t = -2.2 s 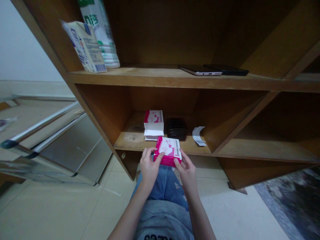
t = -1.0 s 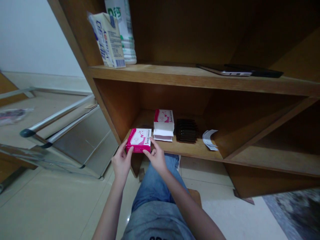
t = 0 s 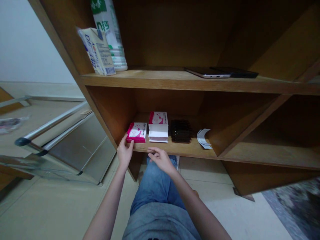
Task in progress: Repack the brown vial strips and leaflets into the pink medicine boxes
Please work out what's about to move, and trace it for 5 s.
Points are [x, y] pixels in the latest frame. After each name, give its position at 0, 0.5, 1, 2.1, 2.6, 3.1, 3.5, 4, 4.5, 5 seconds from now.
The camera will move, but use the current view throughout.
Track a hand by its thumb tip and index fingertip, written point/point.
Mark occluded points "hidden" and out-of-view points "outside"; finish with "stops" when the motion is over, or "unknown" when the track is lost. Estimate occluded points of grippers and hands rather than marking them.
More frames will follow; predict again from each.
brown vial strip: [181, 129] [181, 129] [181, 129] [177, 138] [170, 140] [170, 151] [169, 150] [171, 142] [168, 144] [167, 145]
left hand: [132, 140]/[127, 135] [170, 138]/[168, 135] [174, 132]/[175, 134] [169, 143]/[166, 144] [170, 150]/[161, 141] [161, 148]/[160, 141] [160, 149]/[158, 138] [167, 151]/[159, 141] [169, 146]/[163, 140] [167, 145]/[161, 140]
right hand: [149, 154]/[147, 148] [197, 131]/[196, 130] [189, 129]/[189, 128] [187, 145]/[188, 139] [180, 150]/[184, 138] [180, 153]/[180, 144] [179, 154]/[179, 142] [178, 150]/[181, 141] [179, 149]/[177, 146] [179, 151]/[176, 148]

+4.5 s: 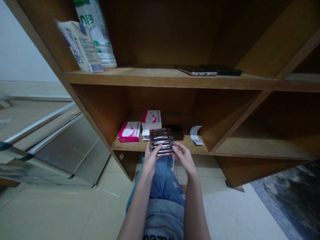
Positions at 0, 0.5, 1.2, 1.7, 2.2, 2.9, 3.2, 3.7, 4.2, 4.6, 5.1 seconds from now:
brown vial strip: [162, 142] [160, 143] [160, 142] [162, 142] [166, 145] [163, 144] [161, 145] [157, 148] [152, 148] [152, 150] [155, 133]
folded white leaflet: [195, 134] [195, 134] [194, 134] [194, 132] [176, 127] [162, 130] [160, 133] [155, 136] [152, 137] [148, 139] [149, 124]
left hand: [162, 144]/[156, 139] [160, 143]/[155, 138] [159, 144]/[153, 138] [159, 144]/[154, 138] [164, 147]/[158, 138] [161, 146]/[155, 139] [158, 145]/[154, 138] [152, 143]/[151, 141] [151, 143]/[149, 141] [148, 144]/[148, 141] [148, 127]/[149, 126]
right hand: [172, 147]/[170, 144] [172, 148]/[169, 145] [201, 126]/[196, 124] [203, 124]/[200, 124] [180, 124]/[176, 123] [166, 131]/[162, 131] [162, 138]/[160, 138] [156, 145]/[153, 142] [155, 147]/[150, 145] [156, 148]/[150, 145] [165, 129]/[162, 126]

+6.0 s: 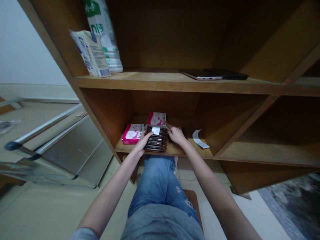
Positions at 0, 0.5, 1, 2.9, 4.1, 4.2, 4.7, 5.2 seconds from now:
brown vial strip: [156, 139] [156, 139] [156, 136] [155, 132] [160, 127] stops
left hand: [155, 132]/[152, 130] [155, 130]/[155, 134] [153, 129]/[157, 132] [156, 135]/[155, 132] [154, 130]/[153, 126] [154, 133]/[153, 127] [151, 131]/[154, 123] [153, 133]/[152, 129]
right hand: [169, 131]/[165, 122] [168, 130]/[163, 123] [167, 131]/[163, 124] [154, 118]/[156, 115] [155, 119]/[157, 115] [155, 119]/[157, 115] [156, 118]/[156, 114] [166, 130]/[163, 124]

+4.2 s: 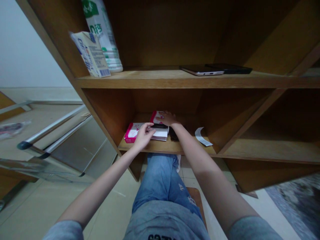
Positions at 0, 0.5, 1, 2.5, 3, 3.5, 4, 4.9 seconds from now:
left hand: [155, 131]/[155, 125] [153, 129]/[156, 121] [155, 131]/[153, 127] [156, 124]/[155, 124] [156, 124]/[155, 124] [156, 123]/[155, 122] [153, 126]/[155, 122] [156, 128]/[155, 119]
right hand: [156, 118]/[159, 113] [158, 116]/[158, 113] [168, 128]/[164, 122] [165, 126]/[165, 122] [165, 126]/[165, 122] [165, 125]/[165, 122] [164, 125]/[165, 122] [164, 127]/[166, 116]

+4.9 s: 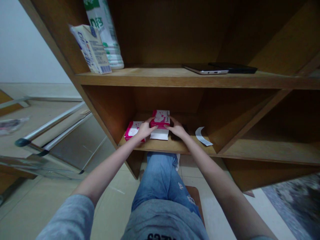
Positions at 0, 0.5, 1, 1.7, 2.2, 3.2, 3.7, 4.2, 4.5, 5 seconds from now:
pink and white medicine box: [161, 119] [147, 115] [134, 125] stops
brown vial strip: [175, 136] [175, 136] [175, 136] [175, 136] [175, 136] [179, 133] [184, 141] [173, 138] [172, 138] [170, 144]
left hand: [156, 127]/[155, 118] [140, 123]/[142, 114] [128, 135]/[128, 127] [127, 136]/[127, 126] [166, 147]/[169, 140] [179, 143]/[172, 137] [175, 144]/[171, 141] [171, 145]/[165, 141] [168, 148]/[162, 138] [166, 149]/[158, 138]
right hand: [164, 126]/[167, 115] [153, 121]/[154, 111] [142, 134]/[140, 123] [140, 135]/[140, 123] [187, 132]/[189, 128] [185, 133]/[185, 129] [191, 145]/[193, 140] [178, 145]/[183, 137] [176, 146]/[191, 132] [170, 152]/[178, 137]

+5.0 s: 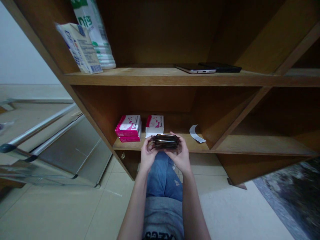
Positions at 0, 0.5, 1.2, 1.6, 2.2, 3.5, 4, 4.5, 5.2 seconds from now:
brown vial strip: [165, 143] [164, 145] [171, 143] [167, 144] [166, 144] [160, 145] [158, 144] [163, 147] [165, 148]
folded white leaflet: [195, 135] [195, 135] [195, 135] [195, 135] [195, 135] [195, 135] [192, 130] [185, 138] [166, 136]
left hand: [161, 148]/[153, 137] [158, 147]/[152, 138] [164, 150]/[161, 141] [159, 144]/[159, 143] [156, 143]/[159, 144] [156, 143]/[156, 142] [155, 142]/[154, 140] [159, 145]/[158, 142] [160, 146]/[159, 143]
right hand: [165, 150]/[172, 135] [166, 151]/[171, 134] [174, 142]/[179, 133] [175, 142]/[172, 137] [174, 142]/[172, 136] [185, 140]/[183, 133] [191, 130]/[195, 123] [188, 131]/[188, 130] [173, 132]/[171, 130]

